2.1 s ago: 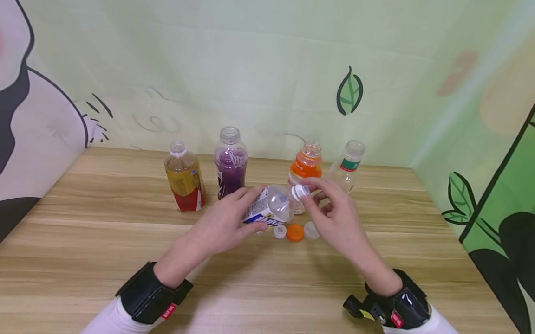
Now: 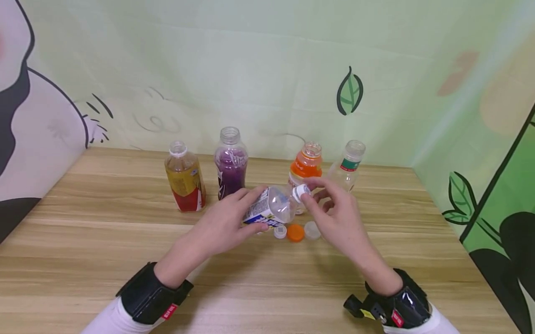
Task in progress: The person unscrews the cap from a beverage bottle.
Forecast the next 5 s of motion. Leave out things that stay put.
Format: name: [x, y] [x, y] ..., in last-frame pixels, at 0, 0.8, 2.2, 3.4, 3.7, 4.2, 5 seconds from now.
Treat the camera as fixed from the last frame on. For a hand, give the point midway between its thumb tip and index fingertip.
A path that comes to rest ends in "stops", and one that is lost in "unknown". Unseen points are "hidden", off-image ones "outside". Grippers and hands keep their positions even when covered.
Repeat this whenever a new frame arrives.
clear plastic bottle with blue and white label: [267, 207] [267, 208] [267, 207] [264, 203] [265, 200] [269, 192] [269, 188]
small white bottle cap with blue print: [302, 192] [303, 193] [303, 193] [316, 196] [322, 203] [337, 210] [345, 222]
left hand: [265, 204] [266, 204] [265, 204] [260, 197] [260, 195] [263, 188] [264, 182]
right hand: [297, 190] [295, 189] [295, 189] [305, 194] [310, 201] [323, 208] [333, 218]

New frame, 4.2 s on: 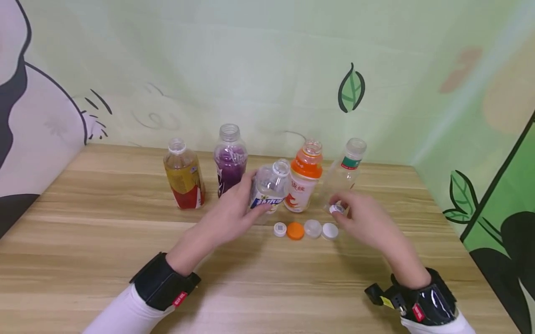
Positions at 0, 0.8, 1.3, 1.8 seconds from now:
clear plastic bottle with blue and white label: [269, 190] [269, 186] [267, 182] [269, 179]
small white bottle cap with blue print: [337, 209] [345, 221] [344, 224] [343, 226]
left hand: [263, 186] [264, 180] [262, 177] [263, 174]
right hand: [323, 206] [333, 217] [335, 220] [335, 221]

